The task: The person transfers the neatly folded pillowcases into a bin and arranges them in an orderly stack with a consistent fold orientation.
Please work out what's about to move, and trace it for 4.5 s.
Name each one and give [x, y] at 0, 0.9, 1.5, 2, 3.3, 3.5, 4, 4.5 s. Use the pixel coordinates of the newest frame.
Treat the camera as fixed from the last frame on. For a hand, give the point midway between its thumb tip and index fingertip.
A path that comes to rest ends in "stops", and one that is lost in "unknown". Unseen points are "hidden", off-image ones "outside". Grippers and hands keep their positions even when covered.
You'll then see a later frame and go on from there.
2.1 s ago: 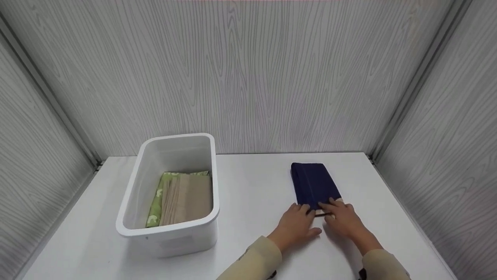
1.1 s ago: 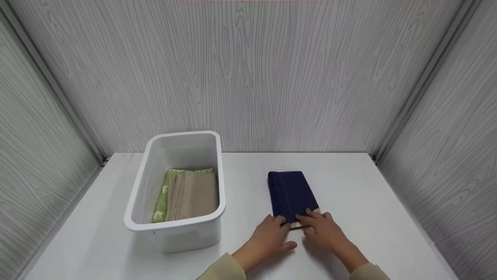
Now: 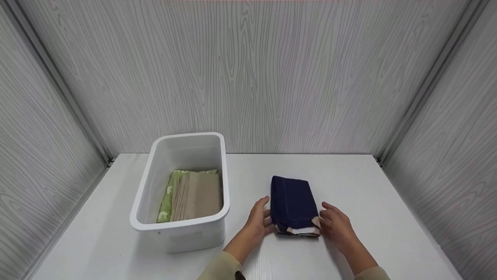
folded navy pillowcase: [294, 205] [295, 209] [297, 213] [297, 217] [296, 202] [295, 200] [283, 191] [261, 184]
left hand: [264, 196] [264, 195] [270, 191] [272, 190] [277, 189] [275, 187] [262, 179] [243, 172]
right hand: [320, 204] [317, 203] [314, 199] [311, 200] [309, 193] [308, 191] [297, 181] [276, 173]

